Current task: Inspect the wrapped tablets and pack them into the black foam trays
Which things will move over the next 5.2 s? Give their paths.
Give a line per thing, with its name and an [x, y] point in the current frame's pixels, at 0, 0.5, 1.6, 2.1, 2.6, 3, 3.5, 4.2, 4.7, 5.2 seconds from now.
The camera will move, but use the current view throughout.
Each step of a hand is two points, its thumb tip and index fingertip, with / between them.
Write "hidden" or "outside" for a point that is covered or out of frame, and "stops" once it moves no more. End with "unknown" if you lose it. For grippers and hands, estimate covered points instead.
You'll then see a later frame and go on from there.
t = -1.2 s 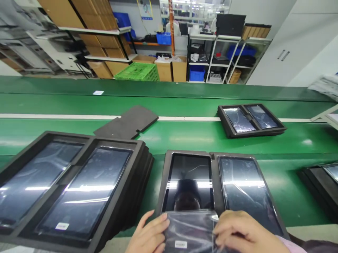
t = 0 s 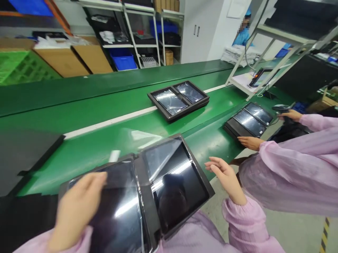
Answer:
film-wrapped tablet: [108, 214] [108, 214] [104, 218] [88, 215] [113, 220] [93, 238] outside outside outside [120, 204]
film-wrapped tablet: [174, 183] [174, 183] [177, 191] [115, 227] [106, 227] outside hidden hidden hidden [84, 240]
right hand: [211, 165]/[208, 160] [187, 162]/[187, 148] [181, 174]/[179, 167] [122, 202]/[127, 187] [106, 198]/[118, 189] outside/[98, 212] outside unknown

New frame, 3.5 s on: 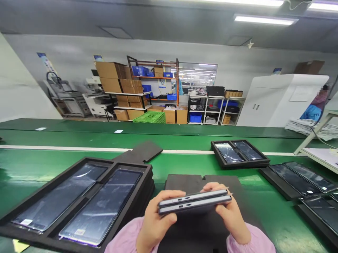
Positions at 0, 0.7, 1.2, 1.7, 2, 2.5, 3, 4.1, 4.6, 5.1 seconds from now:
film-wrapped tablet: [194, 206] [210, 233] [194, 228] [198, 202] [191, 198] [188, 187] [188, 185] [187, 182] [188, 189] [187, 191]
film-wrapped tablet: [193, 199] [196, 226] [200, 217] [193, 202] [189, 201] [186, 193] [185, 193] [184, 187] [185, 195] [184, 198]
left hand: [173, 218]/[176, 195] [171, 246]/[176, 221] [178, 239]/[183, 216] [178, 175]/[183, 177] [183, 170]/[182, 164] [182, 169]/[183, 164] [182, 170]/[183, 164] [183, 168]/[182, 164] [182, 168]/[182, 164] [183, 173]/[182, 163]
right hand: [215, 207]/[210, 191] [228, 244]/[213, 214] [228, 225]/[215, 206] [201, 204]/[193, 188] [187, 186]/[185, 184] [185, 167]/[183, 165] [185, 169]/[184, 165] [185, 169]/[184, 165] [184, 169]/[183, 166] [184, 173]/[183, 165]

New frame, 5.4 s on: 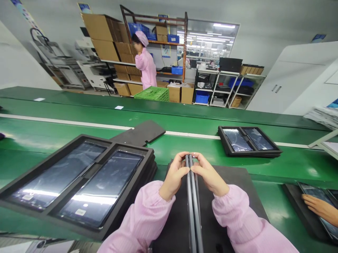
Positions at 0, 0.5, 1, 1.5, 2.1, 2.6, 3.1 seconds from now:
film-wrapped tablet: [196, 204] [196, 204] [197, 204] [200, 212] [208, 224] [206, 196] [201, 172]
film-wrapped tablet: [191, 204] [191, 204] [191, 204] [194, 213] [201, 223] [200, 195] [195, 172]
left hand: [189, 168]/[189, 154] [189, 173]/[189, 155] [188, 169]/[188, 155] [189, 169]/[187, 154] [193, 198]/[196, 173] [193, 148]/[197, 140] [188, 171]/[184, 150]
right hand: [191, 168]/[189, 156] [191, 173]/[189, 155] [190, 167]/[188, 156] [192, 170]/[193, 156] [206, 188]/[204, 164] [202, 150]/[193, 141] [205, 167]/[204, 149]

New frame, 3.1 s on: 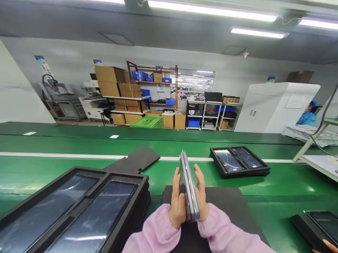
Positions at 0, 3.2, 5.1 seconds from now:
film-wrapped tablet: [192, 188] [193, 214] [203, 209]
film-wrapped tablet: [187, 188] hidden [238, 212]
left hand: [181, 188]/[177, 169] [181, 237]/[185, 223] unknown
right hand: [195, 182]/[193, 167] [195, 224]/[200, 239] [184, 229]/[186, 248]

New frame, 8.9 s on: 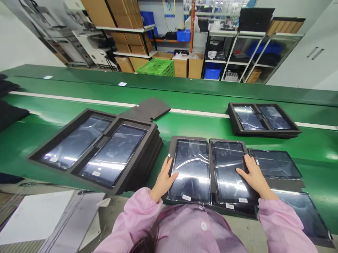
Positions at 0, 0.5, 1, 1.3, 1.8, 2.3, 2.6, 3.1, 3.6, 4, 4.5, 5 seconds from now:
film-wrapped tablet: [232, 172] [231, 173] [230, 171] [232, 168] [232, 168] [233, 171] [231, 171] [240, 174] [233, 176] [229, 168] [228, 177] [224, 177]
left hand: [177, 172]/[173, 158] [174, 204]/[176, 201] [149, 158]/[148, 161] [165, 191]/[168, 193] [171, 201]/[174, 201] [200, 163]/[199, 155] [229, 199]/[231, 179] unknown
right hand: [237, 167]/[243, 155] [236, 167]/[243, 156] [238, 168]/[240, 159] [213, 158]/[214, 152] [210, 195]/[208, 197] [254, 178]/[250, 177] [267, 184]/[261, 182] [234, 144]/[235, 143] [240, 150]/[239, 152] [284, 189]/[270, 184] [260, 171]/[256, 166] [242, 148]/[243, 145]

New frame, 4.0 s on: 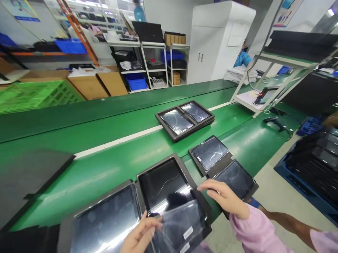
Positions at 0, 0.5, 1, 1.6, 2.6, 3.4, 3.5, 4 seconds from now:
film-wrapped tablet: [106, 223] [106, 223] [106, 223] [106, 223] outside outside hidden hidden
film-wrapped tablet: [168, 197] [171, 207] [167, 211] [170, 203] [120, 242] outside outside outside
left hand: [153, 226]/[158, 223] [144, 200]/[154, 187] [141, 201]/[152, 187] [148, 250]/[171, 222] outside/[86, 249] unknown
right hand: [206, 196]/[197, 198] [193, 178]/[189, 175] [164, 173]/[166, 166] [179, 182]/[184, 180] [126, 217]/[135, 212] outside unknown

